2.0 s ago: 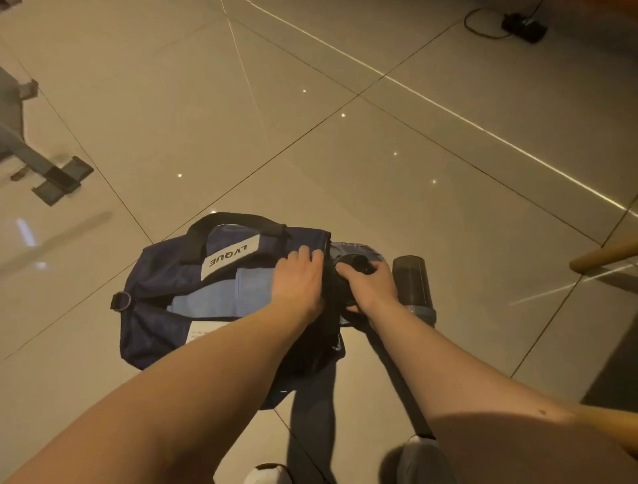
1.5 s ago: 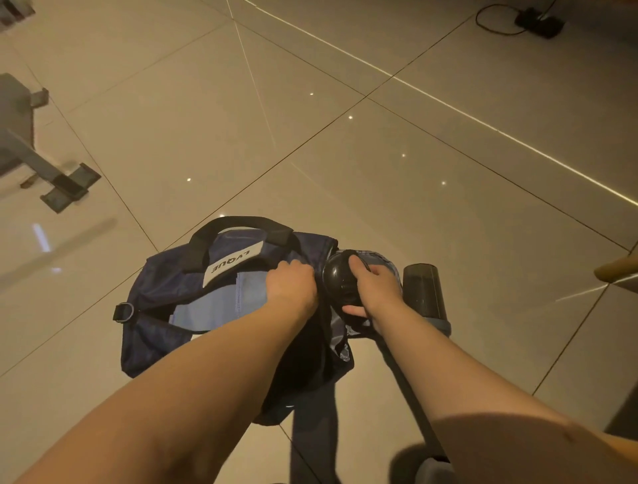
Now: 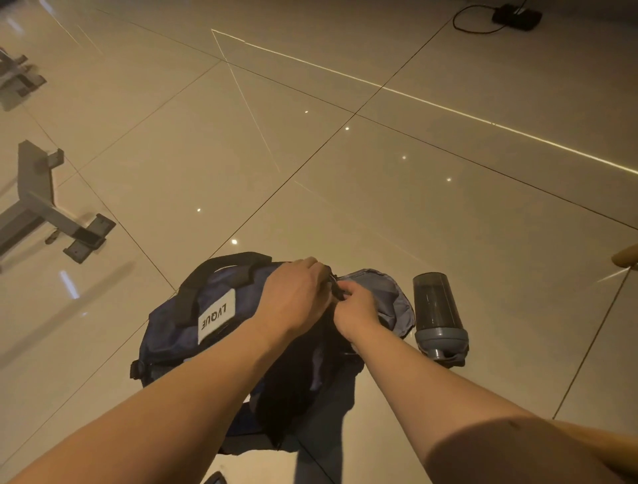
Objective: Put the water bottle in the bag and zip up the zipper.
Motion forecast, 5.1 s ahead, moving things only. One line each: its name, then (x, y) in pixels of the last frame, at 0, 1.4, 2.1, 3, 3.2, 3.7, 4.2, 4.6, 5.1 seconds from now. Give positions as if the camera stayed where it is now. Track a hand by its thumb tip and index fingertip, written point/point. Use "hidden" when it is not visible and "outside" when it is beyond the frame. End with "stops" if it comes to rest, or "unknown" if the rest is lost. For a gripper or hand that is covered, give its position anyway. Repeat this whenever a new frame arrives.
shaker bottle with gray lid: (440, 317) (416, 317) (391, 330) (378, 316) (346, 319) (337, 322) stops
left hand: (326, 275)/(321, 274) (387, 349)/(386, 331) (387, 328)/(376, 315) (312, 321)/(327, 295) (304, 323)/(313, 302) (312, 330)/(316, 324) (317, 325)/(322, 318) (320, 323)/(323, 318) (318, 316)/(319, 315)
right hand: (331, 301)/(334, 284) (400, 348)/(441, 318) (400, 318)/(401, 305) (384, 292)/(386, 300) (354, 303)/(362, 313) (339, 311)/(355, 314) (327, 329)/(338, 317) (326, 366)/(347, 303) (341, 350)/(349, 311)

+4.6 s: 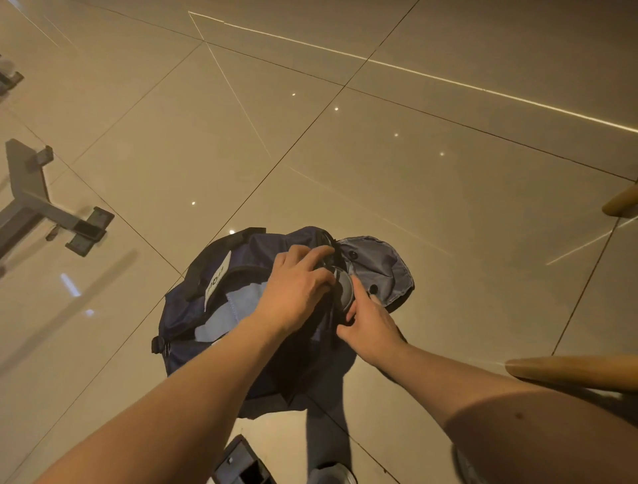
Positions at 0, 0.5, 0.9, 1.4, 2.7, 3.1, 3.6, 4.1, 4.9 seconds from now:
navy duffel bag: (259, 319) (263, 315) (264, 314) (266, 315) (265, 312) (262, 310) (254, 316) (239, 327) (240, 313)
shaker bottle with gray lid: (342, 291) (340, 288) (338, 287) (336, 287) (337, 286) (332, 281) (347, 284) hidden hidden
left hand: (326, 287)/(328, 282) (324, 280)/(325, 280) (320, 278)/(325, 276) (318, 277)/(324, 276) (318, 273)/(321, 271) (311, 270)/(316, 270) (308, 291)/(316, 272) (179, 330)/(184, 325) (148, 348)/(148, 360)
right hand: (335, 327)/(351, 268) (348, 311)/(353, 275) (365, 292)/(356, 281) (349, 279)/(344, 278) (344, 316)/(350, 271) (349, 296)/(342, 283) (356, 315)/(358, 271) (238, 306)/(220, 288) (175, 336)/(177, 334)

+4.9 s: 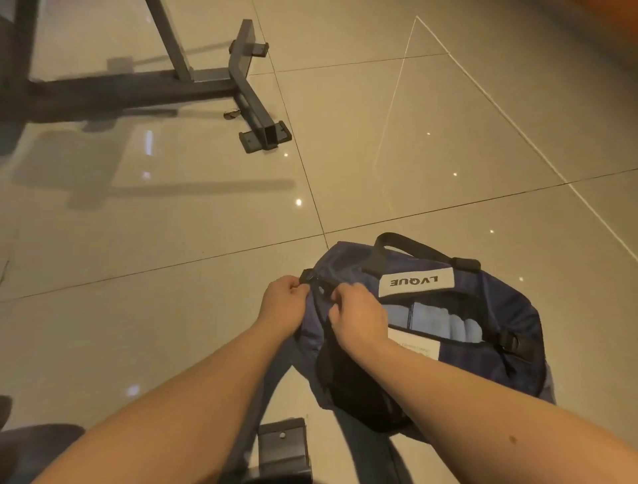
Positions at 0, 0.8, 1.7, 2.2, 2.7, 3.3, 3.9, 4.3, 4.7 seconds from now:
navy duffel bag: (419, 331) (428, 335) (420, 338) (430, 343) (426, 347) (432, 349) (434, 353) (442, 356) (457, 359)
left hand: (302, 288)/(301, 300) (314, 272)/(321, 298) (302, 269)/(296, 287) (358, 293)/(357, 287) (375, 297)/(375, 289) (426, 327)/(422, 306) (471, 337)/(466, 323) (455, 332)/(454, 319) (486, 335)/(472, 318)
right hand: (339, 300)/(337, 298) (322, 282)/(336, 280) (373, 295)/(375, 309) (392, 309)/(386, 306) (420, 316)/(412, 313) (459, 328)/(454, 330) (512, 348)/(502, 349) (571, 375)/(560, 373) (587, 374)/(578, 381)

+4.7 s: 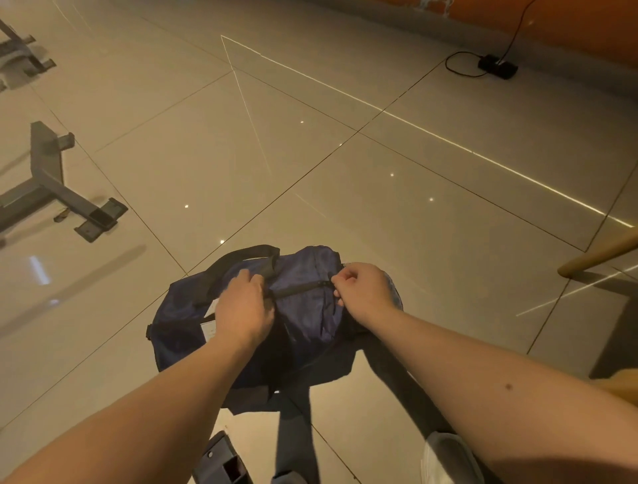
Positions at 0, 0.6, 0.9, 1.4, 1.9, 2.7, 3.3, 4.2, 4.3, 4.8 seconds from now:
navy duffel bag: (254, 321) (257, 318) (259, 314) (259, 313) (260, 315) (248, 289) (251, 311) (252, 305) (253, 305) (248, 305)
left hand: (271, 292)/(264, 285) (347, 314)/(310, 294) (350, 296)/(313, 285) (341, 296)/(313, 288) (319, 317)/(307, 297) (268, 278)/(275, 274) (271, 322)/(267, 307) (281, 305)/(275, 307) (275, 304)/(271, 310) (279, 301)/(274, 301)
right hand: (340, 279)/(336, 287) (357, 316)/(346, 301) (380, 310)/(379, 305) (374, 293)/(377, 300) (330, 326)/(331, 286) (272, 309)/(289, 270) (313, 308)/(314, 314) (293, 322)/(293, 296) (313, 309)/(302, 297) (323, 297)/(327, 290)

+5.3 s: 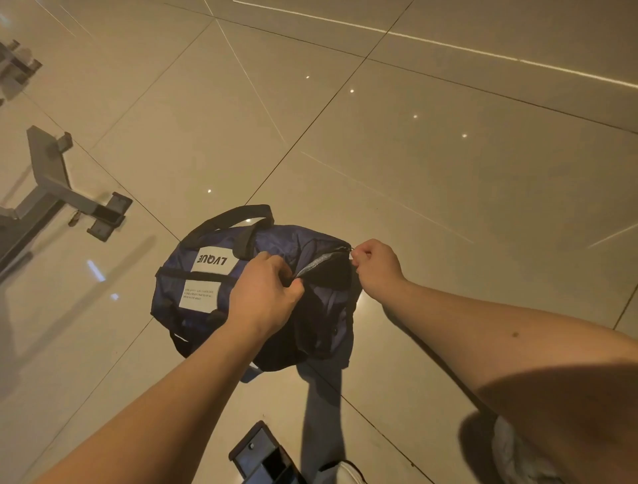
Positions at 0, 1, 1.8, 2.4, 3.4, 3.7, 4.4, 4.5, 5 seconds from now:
left hand: (299, 274)/(290, 274) (317, 275)/(288, 262) (322, 253)/(320, 248) (301, 275)/(305, 272) (307, 282)/(292, 273) (301, 268)/(290, 267) (290, 269)/(294, 258) (314, 270)/(312, 260) (332, 251)/(331, 250)
right hand: (361, 253)/(353, 258) (333, 230)/(338, 253) (326, 241)/(333, 265) (328, 242)/(329, 249) (313, 254)/(331, 269) (311, 274)/(317, 272) (337, 264)/(335, 265) (338, 263)/(336, 263) (342, 254)/(336, 256)

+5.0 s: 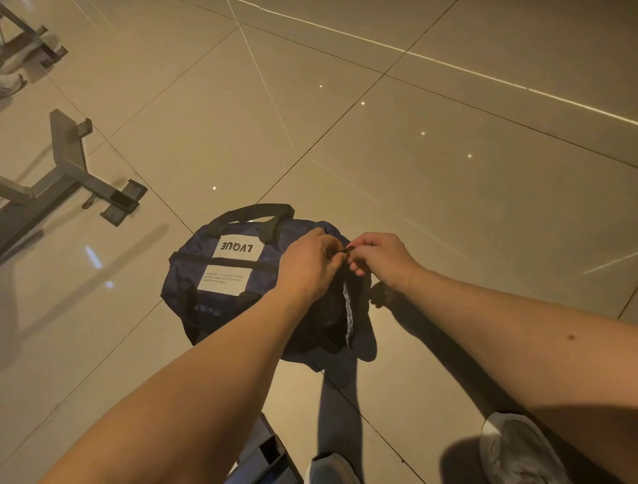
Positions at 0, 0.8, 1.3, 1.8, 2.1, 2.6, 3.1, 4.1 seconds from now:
navy duffel bag: (261, 281) (260, 283) (259, 294) (263, 293) (264, 292) (264, 290) (267, 290) (248, 305)
left hand: (345, 250)/(344, 249) (312, 299)/(315, 297) (298, 314)/(303, 306) (295, 329)/(292, 328) (306, 340)/(294, 343) (318, 349)/(307, 356) (336, 355)/(330, 360) (300, 326)/(299, 325)
right hand: (353, 253)/(347, 254) (339, 244)/(342, 259) (319, 281)/(324, 293) (317, 274)/(322, 285) (322, 265)/(326, 282) (305, 273)/(317, 281) (311, 263)/(324, 269) (364, 322)/(368, 321)

